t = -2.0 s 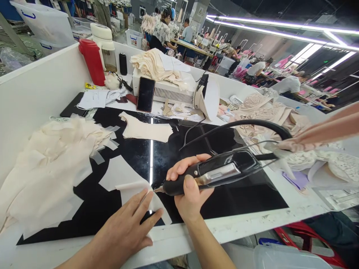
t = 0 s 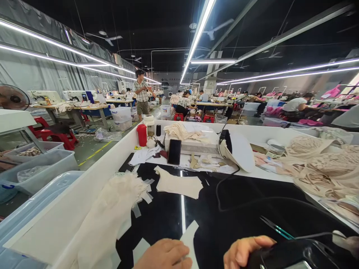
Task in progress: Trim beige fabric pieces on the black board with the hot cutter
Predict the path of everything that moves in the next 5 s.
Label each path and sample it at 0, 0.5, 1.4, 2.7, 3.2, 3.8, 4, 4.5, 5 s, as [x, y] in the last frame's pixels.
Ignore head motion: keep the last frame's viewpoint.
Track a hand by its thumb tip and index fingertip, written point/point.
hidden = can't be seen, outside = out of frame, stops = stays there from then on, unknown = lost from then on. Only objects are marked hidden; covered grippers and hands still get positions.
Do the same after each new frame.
black handheld hot cutter: [292, 256] outside outside outside [263, 253] [249, 237] [253, 248] [257, 256] [244, 238]
beige fabric piece: [177, 250] [171, 266] [166, 263] [163, 256] [163, 257] [162, 259] [163, 266] outside outside
left hand: outside/[189, 262] [175, 264]/[186, 255] outside outside outside outside outside outside outside
right hand: [255, 241]/[246, 239] [261, 264]/[272, 243] [234, 262]/[246, 241] [230, 262]/[246, 242] [224, 247]/[239, 230] [218, 234]/[230, 220] [218, 246]/[230, 228] [216, 248]/[228, 230] [213, 234]/[226, 220]

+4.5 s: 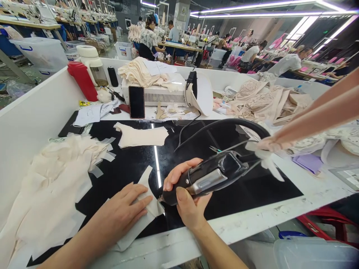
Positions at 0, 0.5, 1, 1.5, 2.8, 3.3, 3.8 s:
black handheld hot cutter: [205, 178] [200, 169] [195, 165] [200, 167] [203, 168] [199, 163] [193, 161]
beige fabric piece: [136, 211] [136, 211] [136, 212] [138, 218] stops
left hand: [145, 208]/[153, 200] [143, 208]/[154, 199] [145, 208]/[154, 199] [147, 200]/[153, 193] [137, 204]/[149, 198] [137, 204]/[150, 198] [140, 208]/[150, 200]
right hand: [172, 184]/[185, 165] [169, 174]/[183, 159] [167, 169]/[179, 155] [167, 177]/[180, 159] [167, 175]/[181, 157] [162, 169]/[176, 153] [157, 164]/[170, 149]

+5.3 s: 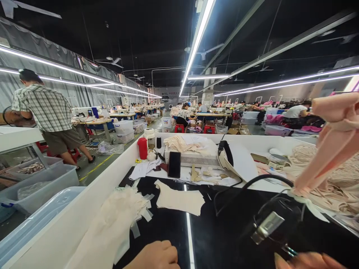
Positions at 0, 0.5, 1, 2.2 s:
beige fabric piece: hidden hidden [180, 240] [176, 198]

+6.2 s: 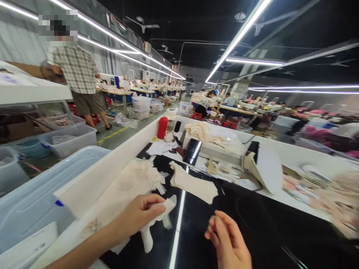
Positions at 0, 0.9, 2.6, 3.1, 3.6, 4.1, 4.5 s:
black handheld hot cutter: hidden outside outside [298, 235] [287, 225] stops
beige fabric piece: [155, 219] [173, 231] [183, 250] [177, 249] stops
left hand: [171, 208]/[168, 214] [189, 219]/[180, 224] [203, 251]/[216, 266] [201, 250]/[209, 265] [206, 254]/[213, 266] [197, 253]/[209, 266] [204, 252]/[215, 258]
right hand: [217, 219]/[215, 214] [177, 252]/[172, 243] [295, 246]/outside [267, 224]/[292, 215] [266, 222]/[281, 209] [261, 222]/[276, 210] [260, 223]/[274, 211]

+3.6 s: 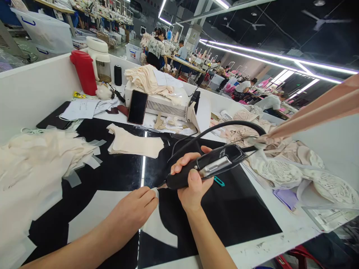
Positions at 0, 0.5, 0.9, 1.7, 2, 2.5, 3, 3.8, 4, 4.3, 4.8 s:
black handheld hot cutter: [205, 167] [204, 167] [205, 168] [208, 168] [205, 169] [203, 169] [201, 169] [198, 170] [198, 169] [201, 168] [198, 169]
left hand: [148, 202]/[155, 206] [141, 205]/[152, 208] [145, 203]/[156, 201] [146, 204]/[156, 201] [146, 205]/[156, 201] [146, 205]/[156, 201] [147, 205]/[156, 201] [147, 205]/[156, 200] [147, 206]/[156, 200] [144, 204]/[155, 200] [143, 205]/[155, 200]
right hand: [190, 168]/[203, 150] [186, 169]/[199, 152] [185, 170]/[198, 153] [189, 169]/[202, 153] [185, 169]/[198, 154] [183, 167]/[196, 154] [180, 166]/[195, 154] [178, 169]/[192, 155] [177, 169]/[191, 154] [182, 167]/[195, 152] [178, 170]/[191, 155]

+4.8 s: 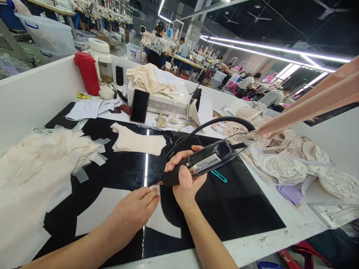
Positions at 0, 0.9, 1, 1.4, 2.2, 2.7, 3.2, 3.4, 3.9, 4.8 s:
black handheld hot cutter: [199, 163] [198, 163] [200, 163] [209, 171] [228, 190] [237, 199] [235, 193] [232, 192] [237, 199] [240, 208]
beige fabric piece: [126, 211] hidden hidden hidden [114, 200] [112, 201] [113, 199] [112, 199] [112, 199] [116, 202]

